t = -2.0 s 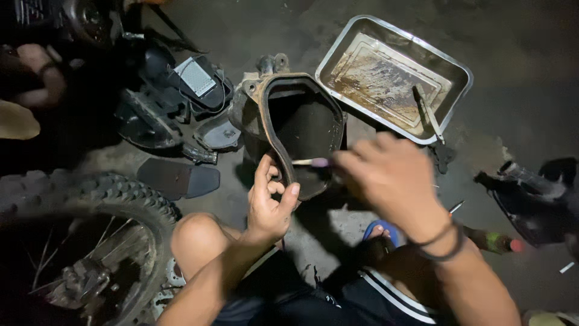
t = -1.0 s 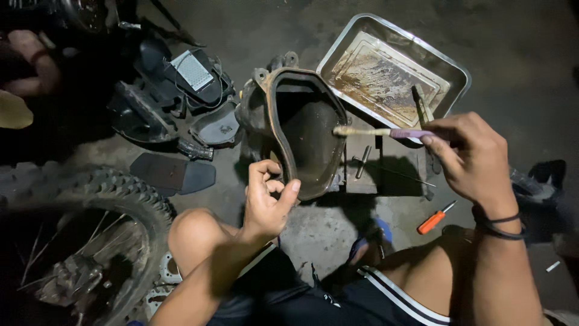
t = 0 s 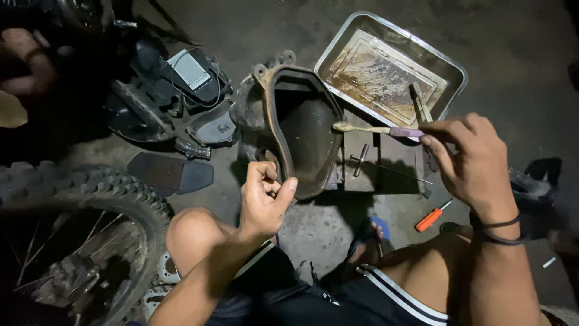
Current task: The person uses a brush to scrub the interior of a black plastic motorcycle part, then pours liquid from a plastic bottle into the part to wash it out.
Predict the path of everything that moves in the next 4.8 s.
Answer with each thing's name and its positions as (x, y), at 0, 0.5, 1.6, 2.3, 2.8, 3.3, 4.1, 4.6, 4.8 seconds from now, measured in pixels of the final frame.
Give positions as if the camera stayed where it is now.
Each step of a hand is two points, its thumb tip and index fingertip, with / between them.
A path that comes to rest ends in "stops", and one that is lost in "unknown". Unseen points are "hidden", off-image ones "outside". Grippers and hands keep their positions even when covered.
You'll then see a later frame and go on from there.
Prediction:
black plastic motorcycle airbox: (289, 125) (288, 124) (299, 136) (307, 145) (314, 145) (321, 151) (328, 163) (325, 154) (325, 146)
purple-handled toothbrush: (391, 131) (378, 154) (310, 163) (338, 161) (378, 154) (375, 154) (386, 166) (389, 154) (383, 154)
left hand: (292, 182)/(274, 180) (287, 179)/(271, 177) (300, 183)/(286, 183) (292, 191)/(280, 188) (286, 187)/(276, 181) (288, 187)/(275, 182) (298, 197)/(284, 190) (293, 190)/(283, 183) (292, 188)/(282, 180)
right hand: (421, 146)/(421, 133) (413, 158)/(411, 145) (327, 169)/(332, 166) (362, 171)/(365, 164) (413, 168)/(412, 154) (405, 169)/(407, 152) (413, 175)/(413, 162) (419, 163)/(416, 153) (413, 164)/(409, 153)

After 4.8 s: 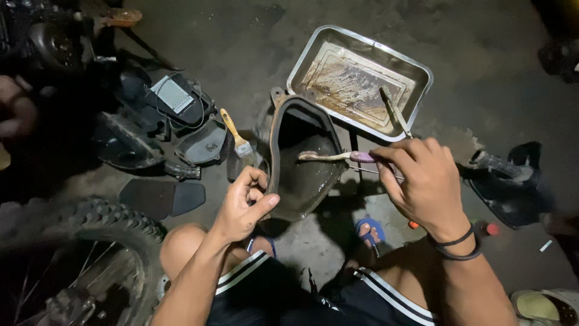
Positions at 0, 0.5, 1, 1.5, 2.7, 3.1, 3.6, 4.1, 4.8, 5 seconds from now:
black plastic motorcycle airbox: (301, 154) (287, 134) (306, 48) (309, 18) (312, 31) (307, 29) (309, 33) (319, 36) stops
purple-handled toothbrush: (353, 157) (343, 164) (373, 108) (368, 91) (360, 63) (360, 53) (347, 58) (329, 51) (335, 39) (328, 52)
left hand: (273, 198)/(264, 191) (265, 184)/(254, 177) (290, 103)/(273, 82) (304, 65)/(286, 45) (301, 84)/(292, 62) (297, 81)/(294, 56) (303, 90)/(298, 59) (307, 97)/(304, 66) (305, 100)/(301, 71) (308, 99)/(304, 71)
right hand: (381, 163)/(376, 153) (372, 175)/(365, 166) (398, 122)/(393, 111) (388, 105)/(385, 95) (372, 82)/(376, 70) (379, 78)/(379, 70) (360, 83)/(365, 71) (330, 66)/(334, 59) (337, 54)/(337, 47) (330, 63)/(332, 57)

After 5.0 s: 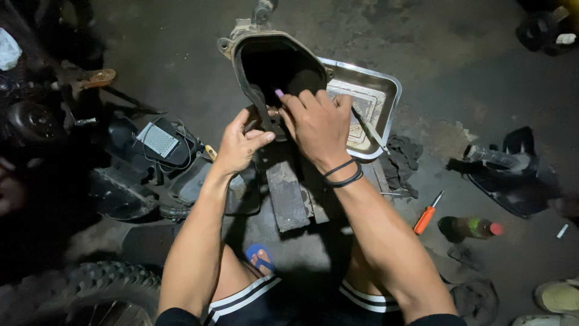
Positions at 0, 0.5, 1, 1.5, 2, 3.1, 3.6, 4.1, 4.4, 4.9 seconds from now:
black plastic motorcycle airbox: (276, 72) (274, 70) (278, 72) (283, 72) (286, 68) (292, 66) (292, 63) (301, 62) (298, 55) (287, 55)
purple-handled toothbrush: (280, 93) (278, 97) (284, 90) (288, 90) (303, 96) (313, 102) (314, 102) (319, 99) (323, 98) (328, 95)
left hand: (276, 134)/(268, 108) (275, 133)/(266, 108) (277, 136)/(269, 110) (280, 132)/(270, 103) (283, 124)/(271, 99) (287, 121)/(273, 93) (287, 122)/(275, 93) (291, 122)/(289, 95) (288, 115)/(282, 91) (272, 110)/(266, 94)
right hand: (283, 104)/(284, 97) (287, 107)/(288, 103) (290, 100)/(285, 104) (302, 105)/(299, 99) (317, 110)/(318, 102) (327, 115)/(327, 101) (329, 114)/(329, 101) (344, 117)/(351, 115) (346, 114)/(352, 108) (344, 116)/(351, 104)

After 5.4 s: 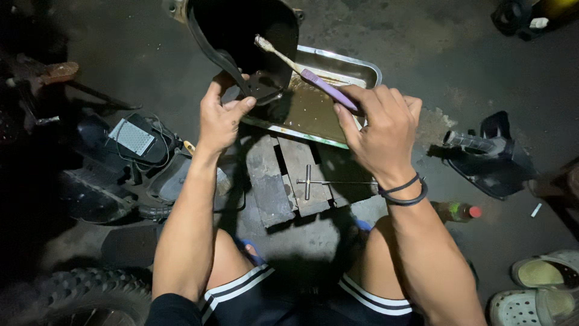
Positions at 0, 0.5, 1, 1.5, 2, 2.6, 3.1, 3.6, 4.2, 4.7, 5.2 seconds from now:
black plastic motorcycle airbox: (244, 41) (237, 45) (233, 46) (233, 49) (253, 48) (260, 48) (269, 61) (264, 61) (261, 51) (263, 48) (261, 45)
purple-handled toothbrush: (309, 76) (327, 72) (320, 74) (335, 78) (379, 100) stops
plastic bottle with red cap and green label: (456, 212) (456, 212) (456, 212) (456, 212) (456, 212) (456, 212) (456, 212) (463, 222) (525, 249) (501, 261) (503, 273)
left hand: (254, 98)/(240, 76) (250, 97)/(237, 78) (246, 93)/(236, 76) (249, 98)/(235, 81) (260, 102)/(240, 77) (266, 108)/(246, 94) (271, 110)/(246, 105) (279, 116)/(268, 107) (258, 121)/(275, 112) (279, 111)/(258, 101) (277, 111)/(240, 126)
right hand: (339, 106)/(343, 91) (352, 102)/(357, 87) (346, 103)/(351, 88) (362, 104)/(367, 88) (396, 113)/(403, 107) (403, 105)/(426, 92) (519, 225)/(560, 230) (440, 207)/(474, 207) (527, 231)/(534, 237) (486, 230)/(489, 221) (491, 244)/(466, 232)

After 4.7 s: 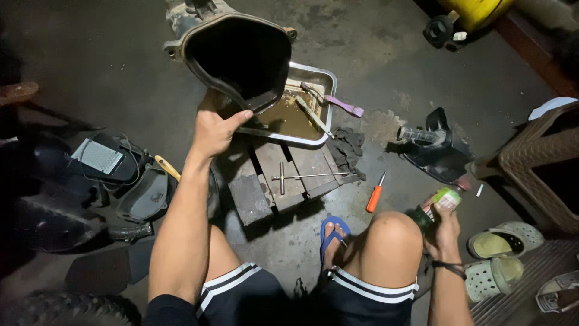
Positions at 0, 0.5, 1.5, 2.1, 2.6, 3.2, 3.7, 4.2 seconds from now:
black plastic motorcycle airbox: (232, 56) (230, 55) (237, 54) (245, 56) (244, 57) (240, 57) (247, 56) (238, 53)
plastic bottle with red cap and green label: (438, 205) (440, 214) (440, 214) (411, 140) (309, 58) (299, 59) (315, 63) (305, 58)
left hand: (250, 111)/(230, 103) (248, 113)/(215, 127) (250, 115)/(239, 91) (255, 112)/(224, 118) (254, 111)/(220, 118) (250, 106)/(234, 95) (256, 98)/(241, 72) (251, 97)/(233, 66)
right hand: (438, 206)/(439, 199) (443, 217)/(422, 211) (440, 209)/(436, 214) (391, 164)/(410, 125) (334, 53)/(338, 57) (317, 64)/(325, 71) (344, 87)/(350, 84) (342, 86)/(349, 87)

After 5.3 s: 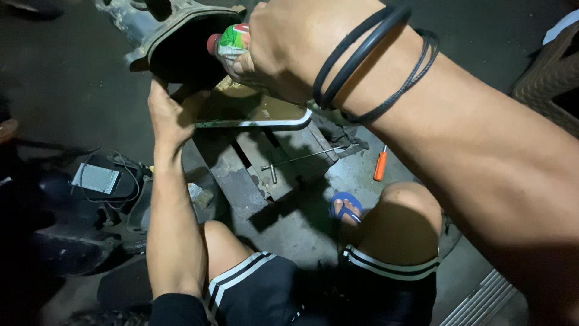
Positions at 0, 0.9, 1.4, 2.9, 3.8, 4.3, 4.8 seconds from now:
black plastic motorcycle airbox: (176, 38) (189, 39) (197, 41) (190, 44) (181, 46) (167, 62) (163, 68)
plastic bottle with red cap and green label: (244, 43) (247, 39) (258, 52) (282, 61) (383, 29) (419, 11) (400, 3)
left hand: (199, 91)/(180, 59) (191, 96)/(175, 91) (193, 97)/(175, 91) (181, 103)/(171, 96) (209, 97)/(188, 80) (205, 112)/(184, 100) (199, 117)/(182, 102)
right hand: (359, 87)/(368, 92) (301, 49)/(317, 64) (301, 51)/(316, 67) (295, 67)/(309, 47) (375, 42)/(396, 13) (416, 30)/(422, 7) (402, 41)/(429, 11)

